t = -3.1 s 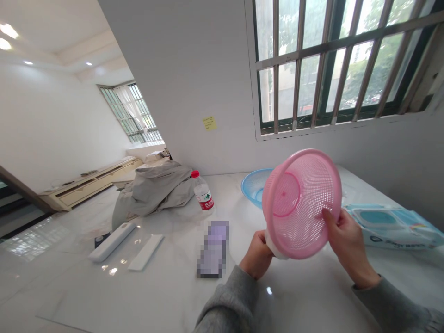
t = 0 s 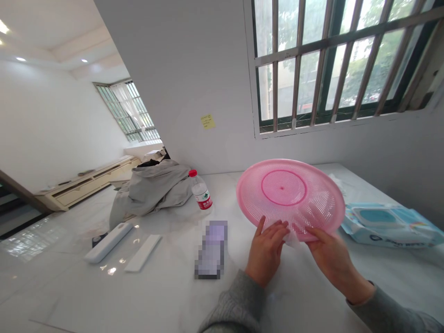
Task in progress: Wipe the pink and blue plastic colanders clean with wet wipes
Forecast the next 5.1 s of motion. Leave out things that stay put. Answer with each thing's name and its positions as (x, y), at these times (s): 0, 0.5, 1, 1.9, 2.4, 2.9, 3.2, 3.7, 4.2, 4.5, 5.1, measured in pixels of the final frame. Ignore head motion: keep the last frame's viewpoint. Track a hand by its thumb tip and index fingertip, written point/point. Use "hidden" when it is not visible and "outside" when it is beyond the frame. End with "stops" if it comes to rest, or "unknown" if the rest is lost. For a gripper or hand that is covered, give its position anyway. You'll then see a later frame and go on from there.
pink plastic colander: hidden (276, 205) (259, 210) (273, 198) (274, 200) (282, 199) (283, 200) (269, 202) (245, 224) (241, 226) (278, 191)
white wet wipe: (290, 239) (283, 235) (289, 226) hidden hidden (279, 226) (281, 225) (284, 223) (279, 222) (275, 217) (286, 234)
left hand: (282, 242)/(296, 232) (282, 237)/(289, 235) (287, 240)/(299, 225) (280, 243)/(293, 229) (286, 243)/(299, 229) (283, 235)/(283, 219) (276, 230)/(269, 211) (300, 246)/(299, 223) (286, 243)/(280, 218) (286, 247)/(276, 216) (280, 234)/(286, 226)

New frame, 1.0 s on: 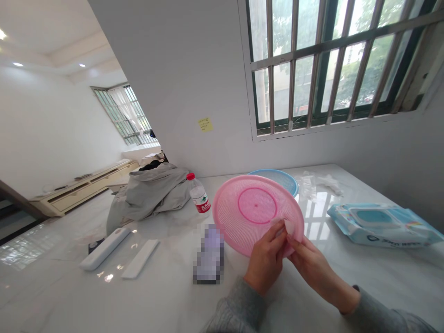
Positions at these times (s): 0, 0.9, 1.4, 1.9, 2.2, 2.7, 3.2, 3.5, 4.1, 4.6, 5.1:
pink plastic colander: (257, 213) (271, 200) (272, 202) (280, 201) (281, 202) (267, 204) (243, 227) (239, 229) (275, 193) (262, 198) (266, 203)
white wet wipe: (287, 228) hidden hidden (277, 228) (279, 227) (282, 225) (277, 224) (273, 219) (284, 236) (291, 241) (316, 216)
left hand: (285, 242)/(296, 227) (279, 246)/(291, 231) (284, 245)/(297, 231) (281, 237)/(281, 221) (274, 232)/(267, 213) (298, 248)/(297, 224) (284, 245)/(278, 220) (284, 249)/(274, 218) (278, 236)/(284, 228) (280, 239)/(293, 235) (315, 220)/(318, 214)
right hand: (290, 234)/(282, 224) (297, 225)/(297, 207) (295, 227)/(294, 215) (311, 214)/(309, 199) (313, 216)/(311, 201) (299, 226)/(294, 212) (286, 243)/(273, 227) (280, 250)/(269, 231) (310, 213)/(305, 201) (303, 214)/(292, 206) unknown

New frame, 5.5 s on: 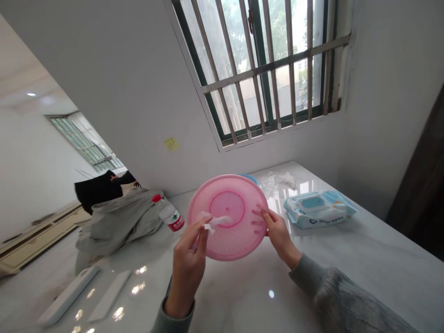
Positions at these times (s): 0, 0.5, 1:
pink plastic colander: (228, 216) (228, 222) (242, 201)
white wet wipe: (214, 222) (159, 273) (185, 256)
left hand: (206, 229)/(210, 221) (158, 246)/(161, 246) (170, 250)/(175, 246)
right hand: (261, 208)/(255, 210) (259, 211)/(254, 214) (270, 206)/(266, 204)

